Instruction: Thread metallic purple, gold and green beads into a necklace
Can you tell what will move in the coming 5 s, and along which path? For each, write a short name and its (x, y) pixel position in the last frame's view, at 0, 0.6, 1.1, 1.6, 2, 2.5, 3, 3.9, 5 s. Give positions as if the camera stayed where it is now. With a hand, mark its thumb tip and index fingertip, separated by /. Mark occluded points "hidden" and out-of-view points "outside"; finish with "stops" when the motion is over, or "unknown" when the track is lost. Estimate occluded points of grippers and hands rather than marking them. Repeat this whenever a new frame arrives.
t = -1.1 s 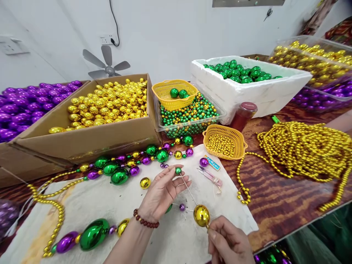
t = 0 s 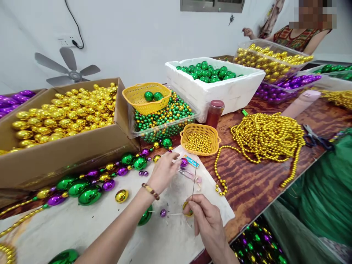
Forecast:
long beading needle with thread: (194, 180) (186, 177) (174, 195) (164, 206) (162, 205) (162, 207) (165, 210) (161, 210) (171, 188)
large round gold bead: (187, 209) (187, 199) stops
large round purple bead: (183, 163) (169, 171) (151, 185) (143, 180) (139, 179) (140, 180) (149, 191) (144, 194) (178, 208)
left hand: (182, 161)/(184, 158) (169, 171)/(171, 162) (148, 193)/(148, 176) (138, 187)/(139, 169) (133, 185)/(135, 169) (133, 184)/(135, 167) (143, 199)/(144, 180) (136, 204)/(138, 184) (131, 174)/(134, 174)
right hand: (192, 201)/(187, 206) (191, 209)/(181, 207) (180, 224)/(174, 225) (177, 231)/(170, 231) (175, 230)/(168, 231) (173, 231)/(167, 232) (172, 226)/(166, 227) (169, 226)/(163, 230) (183, 219)/(181, 223)

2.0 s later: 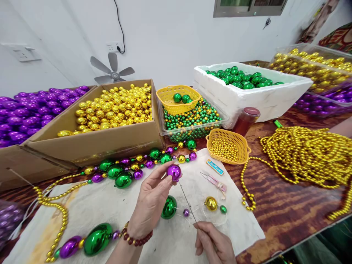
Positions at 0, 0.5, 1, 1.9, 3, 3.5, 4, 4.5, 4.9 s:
long beading needle with thread: (188, 202) (187, 204) (191, 207) (188, 207) (197, 187) (195, 188) (194, 188) (192, 189) (245, 147)
large round purple bead: (174, 172) (175, 174) (183, 185) (179, 187) (204, 209) (203, 209) (202, 210) (201, 211) (251, 174)
left hand: (171, 176)/(172, 162) (171, 175)/(172, 160) (180, 192)/(179, 174) (174, 194)/(174, 176) (161, 166)/(163, 167) (180, 126)/(180, 127) (180, 125)/(179, 122) (179, 120)/(180, 118) (197, 147)/(198, 147)
right hand: (201, 230)/(192, 229) (200, 230)/(191, 229) (199, 225)/(191, 225) (197, 225)/(189, 226) (211, 221)/(207, 225) unknown

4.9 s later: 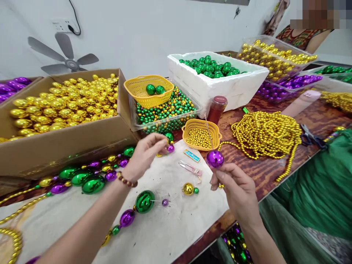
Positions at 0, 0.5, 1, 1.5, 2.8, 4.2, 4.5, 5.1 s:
long beading needle with thread: (209, 135) (223, 117) (191, 161) (172, 182) (169, 168) (172, 146) (174, 159) (185, 166)
large round gold bead: (188, 189) (188, 197) (176, 211) stops
large round purple bead: (215, 159) (225, 151) (195, 176) (186, 203) (182, 188) (186, 195) stops
small gold bead: hidden hidden (169, 182) (156, 164) (178, 181) (184, 186) stops
large oval green bead: (93, 185) (93, 185) (93, 185) (93, 185) (93, 185) (84, 189) (85, 189) (102, 188)
left hand: (166, 141)/(168, 141) (198, 204)/(198, 203) (171, 186)/(174, 182) (155, 164)/(161, 160) (175, 169)/(177, 174) (96, 192)/(98, 189) (87, 188)/(79, 190) (105, 189)/(104, 176)
right hand: (220, 173)/(218, 173) (228, 169)/(227, 168) (201, 186)/(199, 190) (195, 213)/(194, 220) (189, 191)/(188, 197) (187, 174)/(186, 175) (188, 183)/(185, 184) (190, 181)/(188, 184)

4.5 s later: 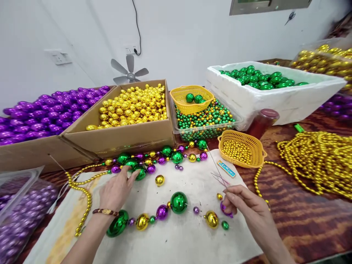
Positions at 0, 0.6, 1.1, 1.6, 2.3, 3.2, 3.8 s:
long beading needle with thread: (216, 166) (226, 176) (244, 176) (237, 181) (218, 189) (210, 193) (214, 195)
large oval green bead: (138, 173) (149, 176) (151, 175) (192, 181) (205, 164) (199, 159) (211, 168)
left hand: (140, 172)/(133, 172) (151, 177)/(150, 166) (153, 178)/(146, 164) (186, 177)/(190, 169) (196, 160)/(199, 152) (190, 154)/(197, 151) (196, 163)/(204, 151)
right hand: (232, 196)/(228, 196) (233, 194)/(229, 197) (248, 192)/(244, 192) (246, 202)/(243, 201) (237, 222)/(228, 223) (231, 227)/(222, 229) (229, 216)/(221, 219)

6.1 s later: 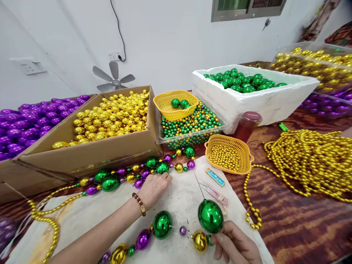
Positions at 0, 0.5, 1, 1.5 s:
small purple bead: hidden (181, 171) (182, 172) (194, 180)
left hand: (165, 182)/(168, 185) (179, 170)/(184, 167) (181, 171)/(183, 168) (193, 178)/(196, 173)

